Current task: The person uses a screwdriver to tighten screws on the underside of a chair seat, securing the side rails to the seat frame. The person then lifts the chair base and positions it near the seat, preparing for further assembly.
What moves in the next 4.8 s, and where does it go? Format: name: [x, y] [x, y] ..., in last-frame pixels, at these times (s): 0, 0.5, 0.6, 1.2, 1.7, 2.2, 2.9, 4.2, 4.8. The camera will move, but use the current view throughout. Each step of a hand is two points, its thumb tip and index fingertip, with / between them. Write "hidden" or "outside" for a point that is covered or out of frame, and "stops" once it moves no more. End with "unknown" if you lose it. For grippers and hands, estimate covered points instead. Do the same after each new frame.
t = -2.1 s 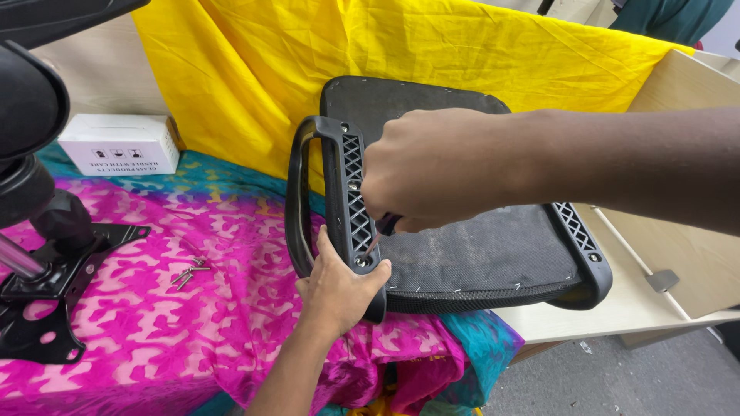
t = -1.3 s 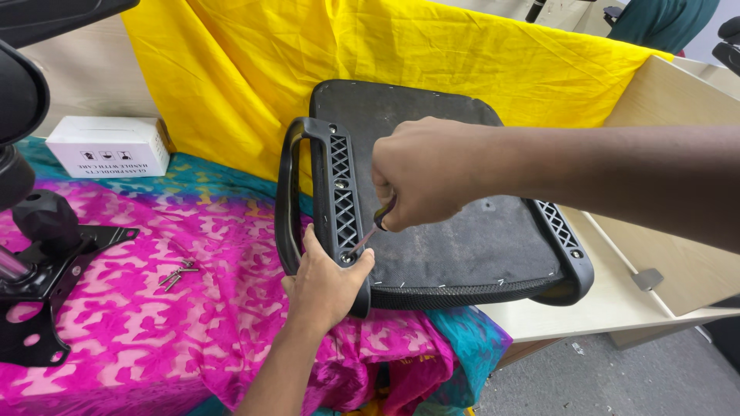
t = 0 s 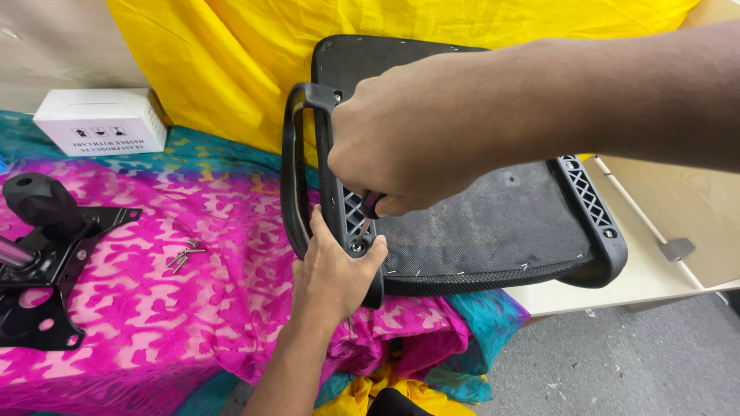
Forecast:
black-handled screwdriver: [370, 206] [370, 202] [367, 206] [374, 214] [378, 211] [379, 213] [385, 209] [450, 199] [449, 189]
black chair seat with armrests: [457, 199] [454, 203] [460, 205] [450, 183] [456, 197] [449, 208] [451, 212] [458, 170] [455, 171]
left hand: [382, 242]/[309, 204] [381, 241]/[309, 206] [381, 241]/[309, 206] [379, 243]/[308, 211] [382, 238]/[308, 211] [380, 239]/[306, 209] [381, 240]/[309, 209] [390, 285]/[311, 217] [383, 285]/[312, 229]
right hand: [394, 208]/[406, 176] [384, 205]/[407, 187] [381, 207]/[400, 180] [376, 212]/[411, 190] [409, 193]/[396, 180] [430, 186]/[409, 172] [406, 220]/[429, 192] [450, 214]/[458, 208] [456, 202]/[460, 205]

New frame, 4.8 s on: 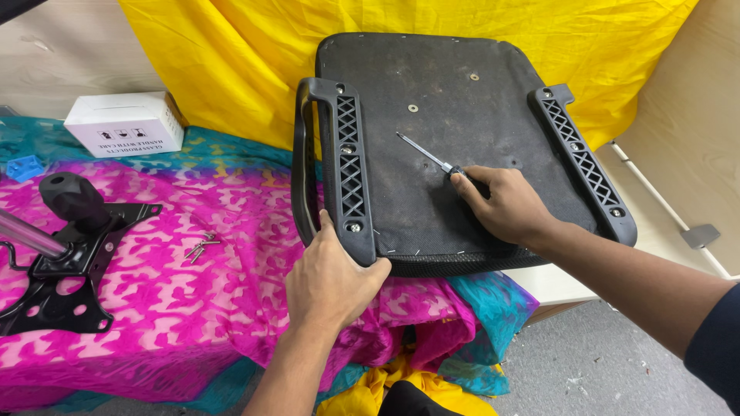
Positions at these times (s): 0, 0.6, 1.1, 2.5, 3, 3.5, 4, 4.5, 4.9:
black-handled screwdriver: [449, 170] [454, 170] [458, 165] [615, 152] [623, 153] [617, 157] [592, 178] [451, 204] [380, 208]
black chair seat with armrests: [451, 150] [454, 148] [463, 145] [468, 149] [471, 147] [472, 148] [470, 155] [436, 155] [436, 155]
left hand: [382, 264]/[313, 212] [384, 249]/[311, 209] [392, 252]/[318, 222] [311, 200]/[335, 213] [308, 199]/[343, 204] [325, 206]/[330, 205] [337, 267]/[336, 248] [178, 324]/[193, 312] [135, 333]/[154, 322]
right hand: [455, 182]/[461, 186] [457, 181]/[459, 175] [461, 178]/[456, 175] [607, 170]/[589, 166] [608, 172]/[592, 166] [606, 181]/[599, 177] [589, 200]/[596, 188] [446, 229]/[461, 230] [383, 232]/[403, 232]

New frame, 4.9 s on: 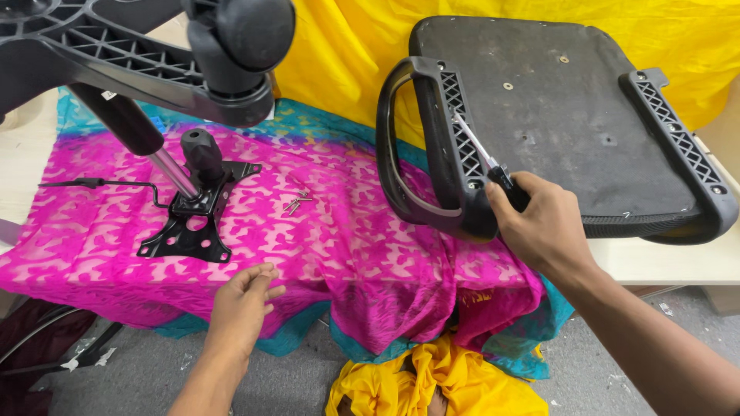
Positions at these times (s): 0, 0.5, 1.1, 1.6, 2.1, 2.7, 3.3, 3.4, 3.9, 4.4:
black-handled screwdriver: [494, 168] [486, 138] [475, 129] [476, 144] stops
black wheeled chair base with gas lift and mounting plate: [116, 116] [116, 116] [116, 116] [116, 116] [116, 116] [91, 110] [97, 114] [100, 114] [87, 109] [86, 110]
left hand: [266, 273]/[273, 269] [263, 278]/[268, 273] [249, 261]/[246, 254] [209, 220]/[153, 216] [177, 171]/[106, 161] [178, 158]/[171, 165] [201, 190]/[200, 191] [201, 195]/[197, 193] [205, 189]/[202, 200] [194, 187]/[195, 200]
right hand: [496, 187]/[507, 192] [490, 167]/[507, 144] [463, 151]/[477, 117] [339, 176]/[334, 146] [194, 172]/[189, 110] [157, 128]/[169, 50] [176, 123]/[182, 62] [177, 121]/[179, 59] [145, 91]/[155, 37] [169, 61]/[181, 51]

